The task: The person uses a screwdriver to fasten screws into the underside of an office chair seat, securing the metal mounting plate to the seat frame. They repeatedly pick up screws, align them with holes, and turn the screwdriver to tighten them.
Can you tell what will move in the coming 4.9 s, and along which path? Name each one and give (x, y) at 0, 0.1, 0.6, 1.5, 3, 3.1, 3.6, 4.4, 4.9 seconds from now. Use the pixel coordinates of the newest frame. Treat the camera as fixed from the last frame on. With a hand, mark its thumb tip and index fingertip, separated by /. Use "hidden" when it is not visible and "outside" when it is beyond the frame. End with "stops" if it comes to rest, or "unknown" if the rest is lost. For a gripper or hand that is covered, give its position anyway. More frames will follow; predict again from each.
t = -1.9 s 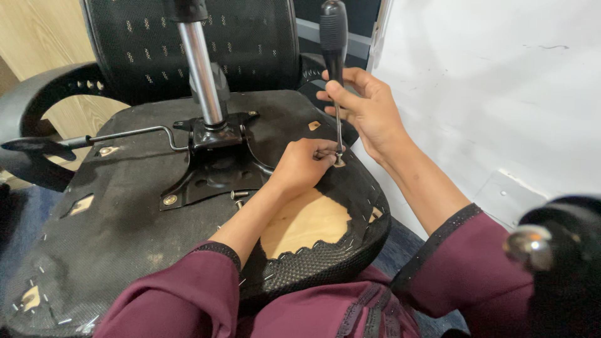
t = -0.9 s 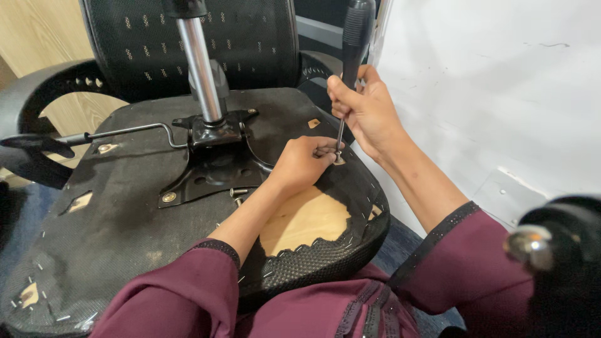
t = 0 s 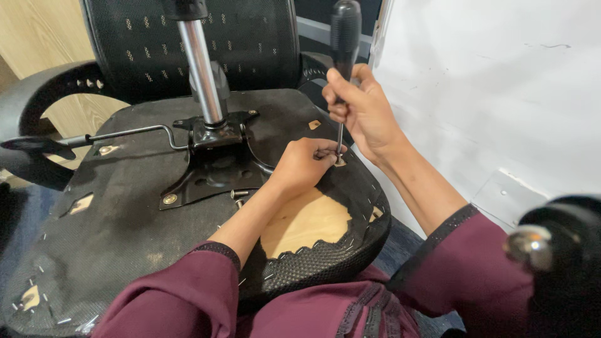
left hand: (334, 157)/(342, 149) (334, 158)/(341, 148) (333, 156)/(341, 146) (333, 154)/(340, 146) (337, 137)/(342, 142) (335, 136)/(342, 142) (339, 139)/(343, 137) (342, 147)/(344, 140) (339, 141)/(342, 143)
right hand: (333, 76)/(334, 78) (340, 74)/(322, 73) (328, 77)/(335, 77) (327, 84)/(337, 84) (325, 77)/(330, 63) (327, 78)/(320, 67) (329, 91)/(344, 83) (347, 86)/(341, 81) (338, 89)/(337, 84)

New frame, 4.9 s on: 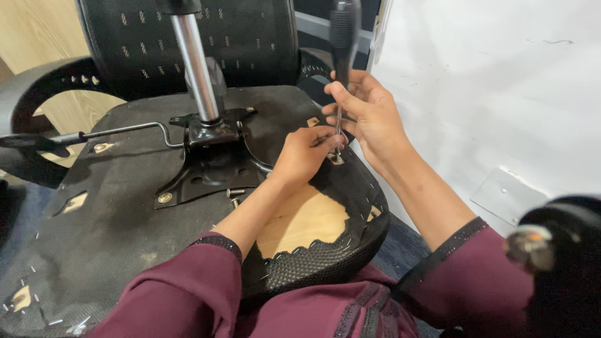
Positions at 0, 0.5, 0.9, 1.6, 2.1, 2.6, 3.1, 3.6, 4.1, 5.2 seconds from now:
black-handled screwdriver: (342, 73) (338, 75) (346, 99) (363, 85) (363, 83) (356, 82) (354, 81) (351, 80) (349, 81) (339, 80)
left hand: (339, 139)/(342, 140) (338, 142)/(345, 143) (340, 151)/(342, 154) (317, 146)/(337, 128) (318, 154)/(340, 132) (325, 152)/(338, 131) (337, 156)/(339, 145) stops
right hand: (338, 86)/(338, 80) (335, 92)/(344, 80) (342, 102)/(355, 101) (361, 100)/(366, 77) (357, 103)/(369, 74) (354, 104)/(361, 75) (348, 99)/(356, 79) (346, 74)/(344, 61) (337, 93)/(336, 80) (327, 88)/(338, 76)

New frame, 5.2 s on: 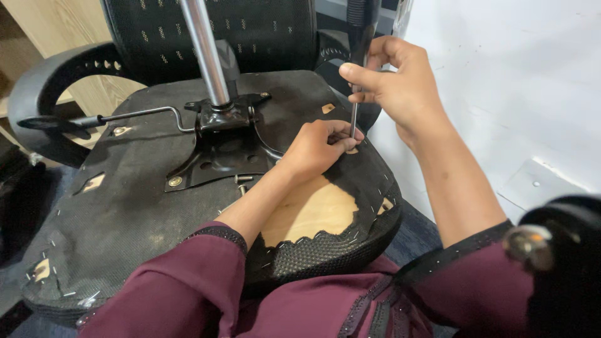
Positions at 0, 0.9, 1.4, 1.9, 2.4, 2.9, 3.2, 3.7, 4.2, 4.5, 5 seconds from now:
black-handled screwdriver: (358, 61) (360, 62) (362, 59) (376, 61) (372, 68) (368, 67) (362, 66) (381, 66) (385, 62) (380, 60) (370, 60)
right hand: (345, 69)/(358, 57) (336, 79)/(357, 67) (358, 69)/(355, 50) (354, 76)/(357, 59) (354, 71)/(363, 58) (366, 76)/(357, 53) (350, 81)/(355, 61) (378, 71)/(374, 55) (365, 74)/(372, 59) (369, 70)/(367, 55) (364, 69)/(361, 47)

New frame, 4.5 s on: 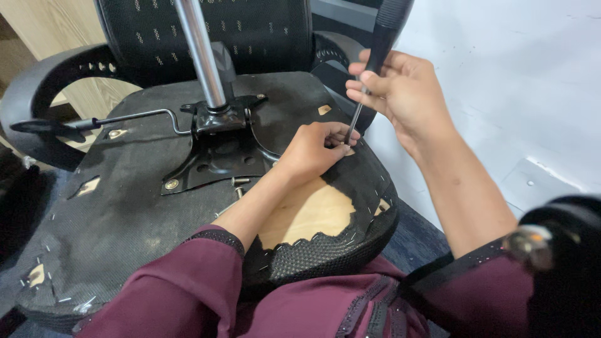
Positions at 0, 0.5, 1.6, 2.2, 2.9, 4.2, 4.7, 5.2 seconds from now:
black-handled screwdriver: (375, 64) (365, 63) (355, 67) (358, 65) (371, 64) (379, 71) (372, 67) (367, 64)
right hand: (364, 73)/(363, 59) (359, 72)/(356, 51) (328, 92)/(341, 74) (337, 80)/(353, 82) (354, 75)/(361, 71) (359, 79)/(371, 72) (364, 74)/(374, 62) (359, 77)/(368, 59)

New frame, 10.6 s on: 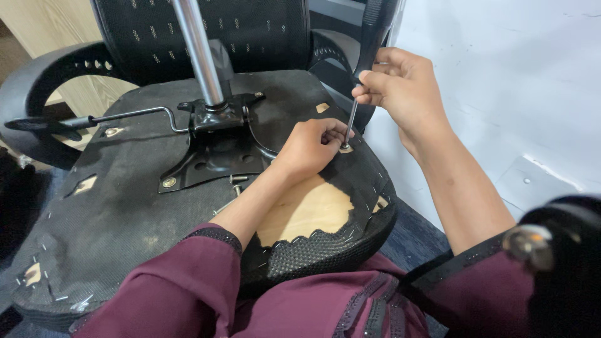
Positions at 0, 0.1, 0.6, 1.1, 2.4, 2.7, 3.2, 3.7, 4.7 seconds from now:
right hand: (365, 73)/(366, 58) (361, 74)/(366, 60) (358, 79)/(362, 64) (359, 78)/(369, 64) (360, 76)/(366, 56) (354, 78)/(375, 60) (355, 81)/(375, 59) (352, 77)/(371, 67) (349, 70)/(361, 63)

